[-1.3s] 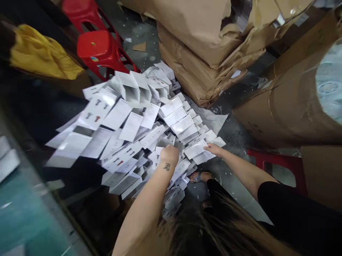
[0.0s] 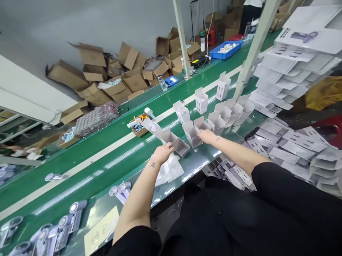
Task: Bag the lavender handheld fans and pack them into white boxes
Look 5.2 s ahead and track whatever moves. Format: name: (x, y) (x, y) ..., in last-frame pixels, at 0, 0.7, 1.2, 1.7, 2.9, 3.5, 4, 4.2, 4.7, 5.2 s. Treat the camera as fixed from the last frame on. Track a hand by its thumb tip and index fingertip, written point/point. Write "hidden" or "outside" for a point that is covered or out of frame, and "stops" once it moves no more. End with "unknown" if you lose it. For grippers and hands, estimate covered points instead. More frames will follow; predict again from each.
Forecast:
small bunch of white boxes: (197, 131) (192, 135) (193, 134) (191, 137) stops
open white box: (174, 142) (159, 143) (175, 148) (177, 149) stops
lavender handheld fan: (126, 189) (126, 189) (126, 189) (123, 195) (161, 176) (146, 196) (150, 199) (152, 199) (154, 197) (160, 191)
bubble wrap bag: hidden hidden hidden hidden hidden (137, 193) (133, 195) (142, 192) (150, 182) (159, 180)
left hand: (169, 151)/(173, 150) (156, 155)/(159, 149) (174, 159)/(178, 156) (133, 199)/(132, 205) unknown
right hand: (199, 137)/(200, 137) (185, 148)/(187, 146) (185, 145)/(186, 144) (168, 194)/(172, 195) (164, 171)/(160, 176) (148, 195)/(148, 191) (150, 199)/(153, 192) (151, 201)/(153, 188) (155, 194)/(159, 190) (164, 185)/(167, 185)

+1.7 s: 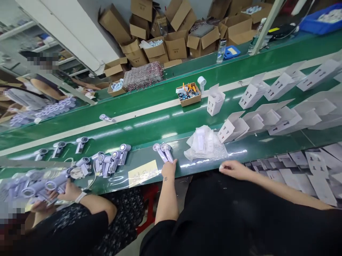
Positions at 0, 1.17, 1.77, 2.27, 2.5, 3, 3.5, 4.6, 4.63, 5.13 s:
open white box: (229, 130) (229, 130) (229, 130) (229, 130) (229, 130) (229, 130) (229, 130) (217, 113) (216, 112) (211, 108)
lavender handheld fan: (168, 152) (217, 150) (206, 162) (210, 166) (214, 167) (215, 166) (225, 163) (216, 94) (217, 93) (214, 96)
bubble wrap bag: hidden hidden (179, 155) (186, 156) (193, 157) (201, 150) (217, 152) (212, 96) (213, 94) (212, 98)
right hand: (222, 168)/(223, 171) (216, 146)/(211, 149) (205, 162)/(199, 157) (206, 166)/(205, 161) (209, 168)/(205, 157) (212, 164)/(213, 162) (222, 158)/(225, 161) (223, 92)/(221, 92) (222, 91)/(220, 91) (213, 98)/(211, 97)

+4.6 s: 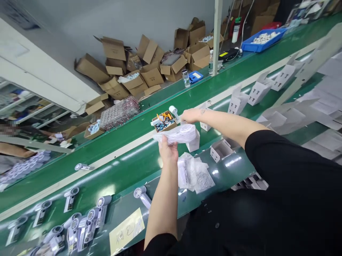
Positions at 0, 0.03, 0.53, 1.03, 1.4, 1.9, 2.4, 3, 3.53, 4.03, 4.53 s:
open white box: (193, 140) (192, 139) (189, 133) (190, 132) (191, 131) (194, 129) (201, 122) stops
lavender handheld fan: (179, 134) (180, 132) (181, 132) (187, 126) (188, 125) (191, 126) hidden hidden hidden hidden hidden
lavender handheld fan: (143, 197) (143, 197) (143, 197) (143, 197) (143, 197) (143, 197) (157, 185) (236, 188) (226, 191) (228, 191) (219, 177)
bubble wrap bag: (176, 134) (177, 132) (181, 132) (187, 125) (188, 124) (190, 125) hidden hidden hidden hidden hidden
bubble wrap bag: (203, 178) (203, 178) (203, 178) (203, 178) (203, 178) (203, 178) (203, 178) (201, 174) (203, 170) (212, 171) (217, 178)
left hand: (165, 136)/(164, 136) (166, 133)/(165, 133) (178, 130)/(173, 133) (185, 124)/(181, 125) (188, 129)/(186, 125) (164, 156)/(160, 154) (119, 216)/(119, 217) (204, 186)/(204, 187) (204, 177)/(205, 179) (216, 183)/(219, 185) (223, 194)/(217, 172)
right hand: (189, 125)/(187, 125) (188, 123)/(186, 123) (184, 128)/(183, 126) (186, 127)/(185, 127) (190, 129)/(188, 128) (190, 125)/(188, 123) (187, 139)/(189, 136) (230, 182)/(228, 180) (218, 185)/(219, 184) (221, 179)/(226, 180) (231, 179)/(233, 186)

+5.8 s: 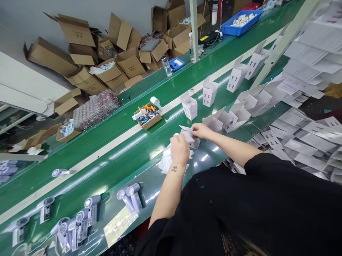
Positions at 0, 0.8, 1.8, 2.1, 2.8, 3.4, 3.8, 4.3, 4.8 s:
open white box: (191, 137) (177, 120) (185, 107) stops
lavender handheld fan: (135, 196) (132, 192) (214, 161) (215, 164) (214, 158) (198, 156) (207, 162) (207, 171) (215, 177)
bubble wrap bag: hidden hidden (181, 156) (179, 153) (193, 148) (190, 146) (186, 151) (188, 150) (198, 154)
left hand: (184, 141)/(184, 137) (136, 193)/(136, 195) (191, 156)/(192, 155) (189, 153)/(192, 152) (187, 162)/(189, 158) (186, 160)/(185, 155) (181, 157)/(180, 159) (187, 160)/(188, 162) (211, 170)/(213, 171)
right hand: (193, 134)/(191, 133) (167, 116)/(165, 115) (213, 158)/(213, 156) (214, 160)/(212, 159) (214, 156)/(205, 155) (196, 155)/(194, 152) (206, 161)/(201, 155) (203, 171)/(202, 163) (208, 165)/(213, 163)

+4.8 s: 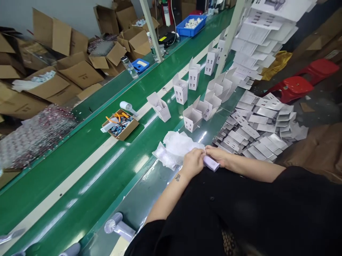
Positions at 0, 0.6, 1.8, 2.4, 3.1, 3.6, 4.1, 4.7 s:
open white box: (192, 118) (192, 118) (192, 118) (190, 118) (147, 126) (152, 118) stops
lavender handheld fan: (209, 161) (199, 139) (192, 114) (190, 120) hidden hidden hidden hidden
lavender handheld fan: (119, 227) (119, 227) (119, 227) (119, 227) (160, 173) (184, 141) (214, 143) (203, 146)
bubble wrap bag: (188, 146) (198, 138) (191, 114) (190, 119) hidden hidden hidden hidden
bubble wrap bag: hidden hidden hidden hidden (164, 139) (164, 139) (175, 126) (183, 131)
left hand: (203, 156)/(205, 157) (201, 147)/(198, 136) (181, 110)/(183, 110) (200, 126)/(195, 122) unknown
right hand: (200, 153)/(203, 150) (202, 132)/(204, 135) (193, 128)/(193, 118) (193, 128)/(192, 117) (154, 128)/(147, 119) (182, 137)/(182, 139) (211, 138)/(209, 140) (200, 143)/(199, 142)

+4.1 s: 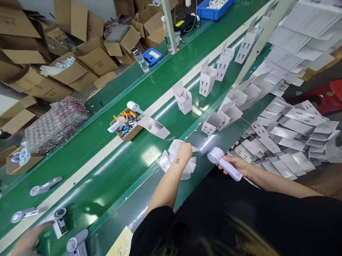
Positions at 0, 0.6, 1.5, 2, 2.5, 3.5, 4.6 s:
open white box: (213, 124) (213, 124) (213, 124) (213, 124) (213, 124) (213, 124) (195, 139)
lavender handheld fan: (224, 164) (212, 178) (219, 219) (230, 209) (242, 196) (232, 165) (171, 184)
bubble wrap bag: (181, 149) (189, 169) (194, 208) (215, 179) (243, 198) (244, 171) (168, 180)
left hand: (193, 142)/(192, 142) (188, 163)/(184, 163) (199, 181)/(201, 181) (203, 177)/(204, 174) (217, 174)/(213, 179) (224, 184)/(214, 149) (156, 164)/(155, 163)
right hand: (222, 158)/(219, 159) (209, 166)/(207, 162) (209, 183)/(207, 174) (220, 177)/(221, 172) (226, 173)/(228, 174) (213, 154)/(216, 154) (207, 149)/(197, 138)

